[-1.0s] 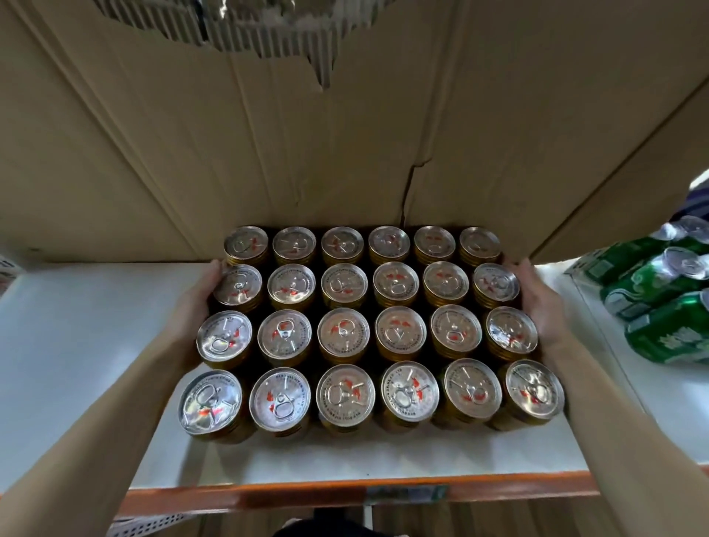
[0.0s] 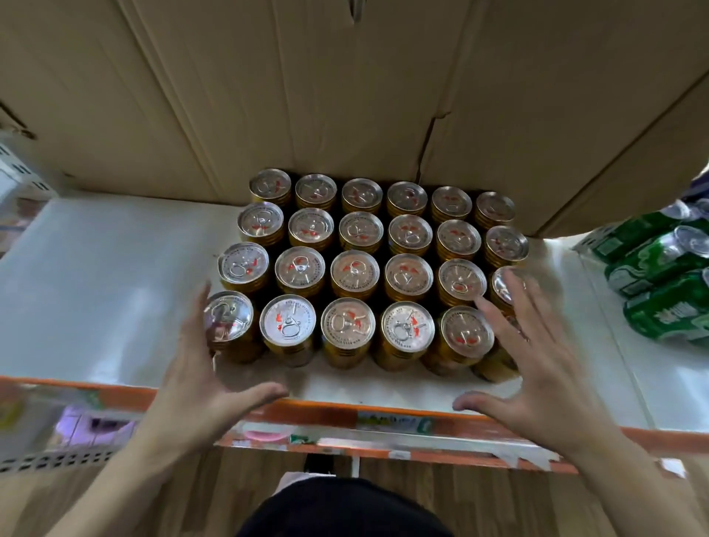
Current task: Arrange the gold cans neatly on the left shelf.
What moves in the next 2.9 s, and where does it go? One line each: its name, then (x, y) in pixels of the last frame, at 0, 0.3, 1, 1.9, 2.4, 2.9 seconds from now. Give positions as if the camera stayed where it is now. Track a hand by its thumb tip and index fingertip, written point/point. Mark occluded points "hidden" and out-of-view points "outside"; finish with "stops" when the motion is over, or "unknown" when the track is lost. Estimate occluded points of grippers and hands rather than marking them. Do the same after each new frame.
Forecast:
left hand: (289, 398)/(221, 278) (294, 369)/(229, 293) (306, 334)/(261, 273) (245, 217)/(273, 229) (268, 212)/(246, 181) (299, 297)/(264, 221)
right hand: (453, 400)/(475, 297) (429, 362)/(471, 286) (469, 348)/(495, 291) (528, 246)/(540, 218) (494, 251)/(509, 211) (471, 301)/(494, 241)

